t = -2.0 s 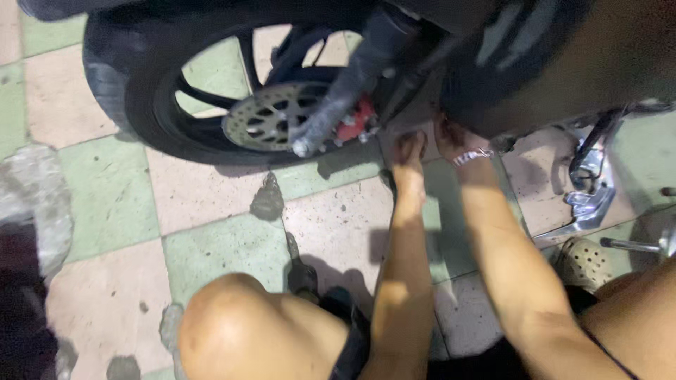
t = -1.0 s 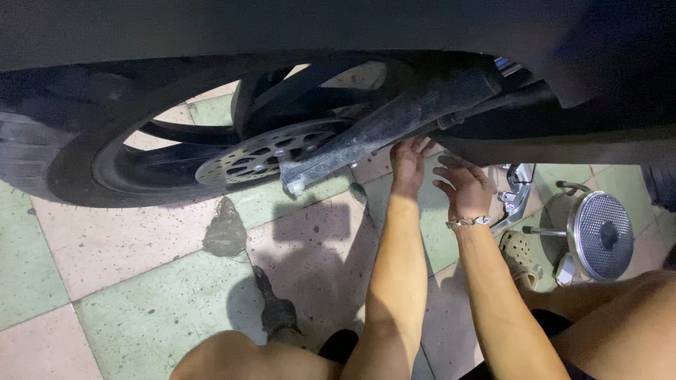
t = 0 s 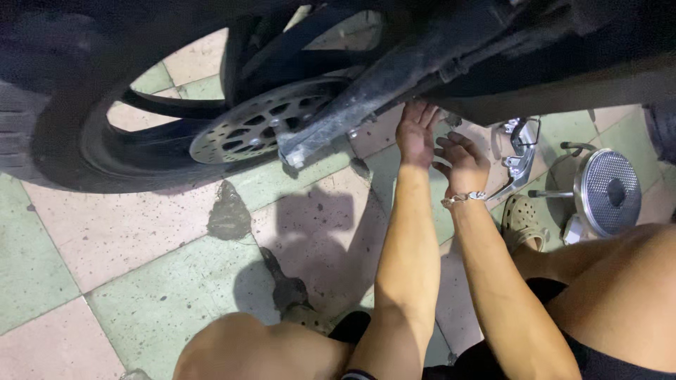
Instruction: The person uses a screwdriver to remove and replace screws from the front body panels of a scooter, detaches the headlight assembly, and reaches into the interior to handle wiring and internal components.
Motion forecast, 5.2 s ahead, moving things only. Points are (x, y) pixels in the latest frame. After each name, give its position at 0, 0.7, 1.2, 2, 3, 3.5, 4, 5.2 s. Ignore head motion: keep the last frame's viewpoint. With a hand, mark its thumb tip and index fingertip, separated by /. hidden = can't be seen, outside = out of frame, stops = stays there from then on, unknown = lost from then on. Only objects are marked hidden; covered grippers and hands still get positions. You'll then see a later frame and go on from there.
left hand: (408, 106)/(418, 94) (401, 99)/(404, 85) (385, 96)/(395, 95) (397, 99)/(402, 87) (383, 101)/(390, 104) (393, 103)/(402, 95) (394, 106)/(402, 97) (403, 105)/(410, 95)
right hand: (454, 145)/(451, 136) (443, 136)/(439, 125) (472, 132)/(463, 123) (573, 34)/(582, 17) outside unknown

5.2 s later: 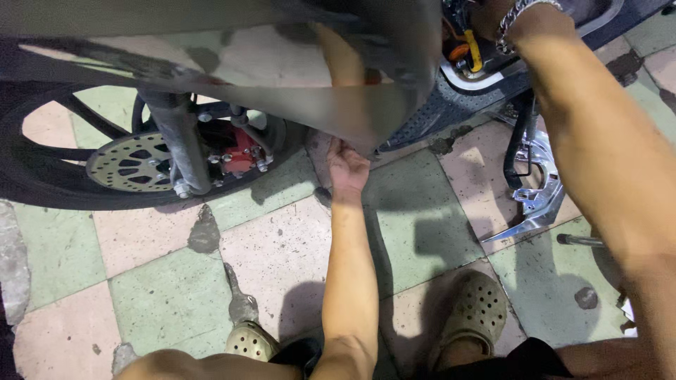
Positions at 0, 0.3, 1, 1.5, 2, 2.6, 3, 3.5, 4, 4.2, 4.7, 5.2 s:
yellow-handled screwdriver: (470, 40) (470, 40) (474, 52) (503, 68) hidden hidden hidden hidden hidden hidden hidden (334, 149)
left hand: (336, 135)/(345, 124) (335, 134)/(346, 122) (337, 131)/(349, 120) (337, 126)/(349, 126) (346, 130)/(358, 124) (346, 133)/(356, 130) (365, 126)/(374, 128) (368, 129)/(373, 130) (368, 131)/(372, 132) (370, 131)/(374, 134) (373, 128)/(373, 125) (383, 127)/(386, 123)

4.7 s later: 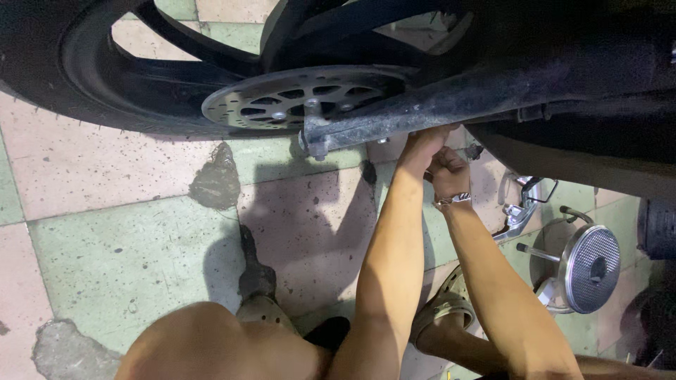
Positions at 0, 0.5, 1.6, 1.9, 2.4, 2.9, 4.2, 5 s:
yellow-handled screwdriver: hidden (444, 139) hidden hidden (409, 218) stops
left hand: (454, 121)/(448, 115) (442, 116)/(440, 111) (454, 112)/(457, 110) (434, 103)/(439, 98) (416, 107)/(423, 94) (416, 109)/(421, 97) (429, 111)/(434, 116) (452, 125)/(452, 125)
right hand: (428, 163)/(428, 147) (434, 160)/(434, 145) (410, 205)/(418, 198) (503, 184)/(506, 184) (630, 69)/(653, 57) (637, 66)/(652, 61) (432, 152)/(448, 134) (438, 143)/(442, 133)

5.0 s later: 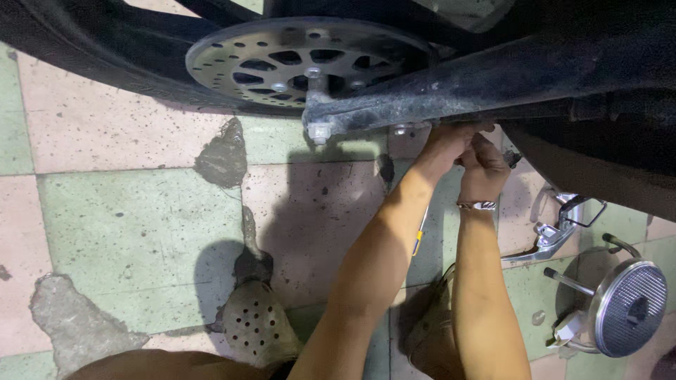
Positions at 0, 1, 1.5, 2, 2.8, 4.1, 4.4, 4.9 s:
left hand: (487, 124)/(487, 125) (488, 123)/(488, 119) (464, 119)/(474, 121) (479, 105)/(482, 107) (481, 115)/(483, 119) (485, 110)/(486, 122) (485, 109)/(484, 115) (486, 109)/(489, 111)
right hand: (468, 144)/(474, 133) (471, 143)/(472, 142) (468, 148)/(468, 146) (469, 143)/(474, 139) (478, 138)/(481, 133) (481, 138)/(477, 134) (481, 137)/(478, 132) (482, 132)/(481, 129)

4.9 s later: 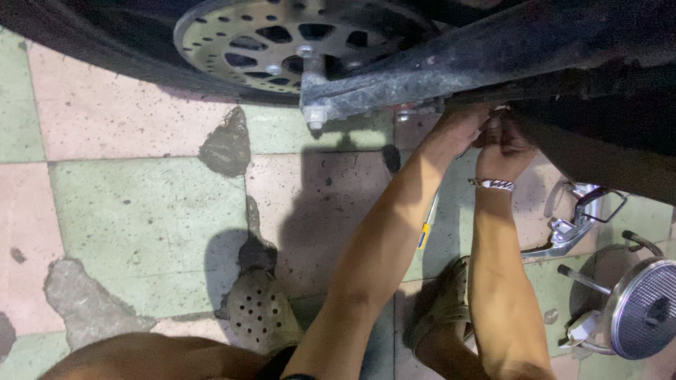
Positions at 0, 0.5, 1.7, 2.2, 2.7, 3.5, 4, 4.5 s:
thin metal hex key: (481, 134) (479, 137) (486, 121) (481, 116) (483, 116) (484, 165) (487, 171) (504, 177)
left hand: (500, 95)/(504, 98) (494, 98)/(498, 98) (503, 91)/(510, 86) (474, 119)/(478, 131) (465, 116)/(473, 124) (493, 93)/(497, 85) (494, 100)/(500, 93) (506, 93)/(512, 87)
right hand: (494, 118)/(493, 115) (497, 115)/(488, 121) (503, 113)/(502, 112) (497, 106)/(496, 110) (515, 109)/(535, 98) (508, 128)/(512, 124) (516, 132)/(512, 127) (529, 141)/(522, 135)

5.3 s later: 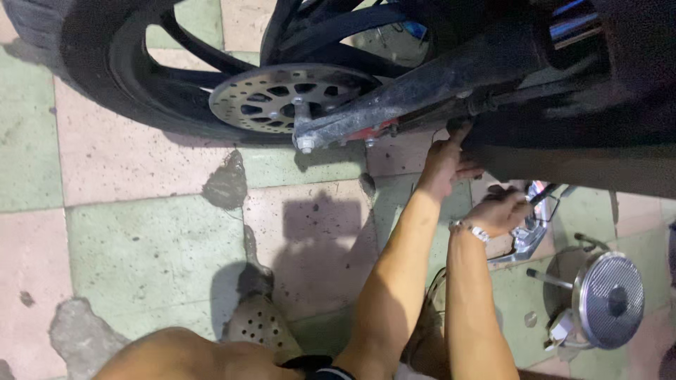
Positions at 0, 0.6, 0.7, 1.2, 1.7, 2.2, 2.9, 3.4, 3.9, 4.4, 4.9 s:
left hand: (462, 125)/(463, 143) (458, 133)/(474, 141) (455, 135)/(469, 141) (508, 158)/(497, 133) (603, 183)/(580, 144) (569, 177)/(573, 178) (507, 194)/(508, 190) (580, 182)/(578, 172) (614, 185)/(582, 147) (602, 196)/(535, 146) (664, 217)/(610, 155)
right hand: (511, 190)/(512, 183) (510, 179)/(539, 174) (506, 175)/(544, 170) (523, 192)/(520, 188) (481, 160)/(466, 149) (457, 181)/(451, 161) (406, 206)/(408, 198) (446, 185)/(433, 165) (651, 146)/(628, 135) outside (618, 129)/(643, 59)

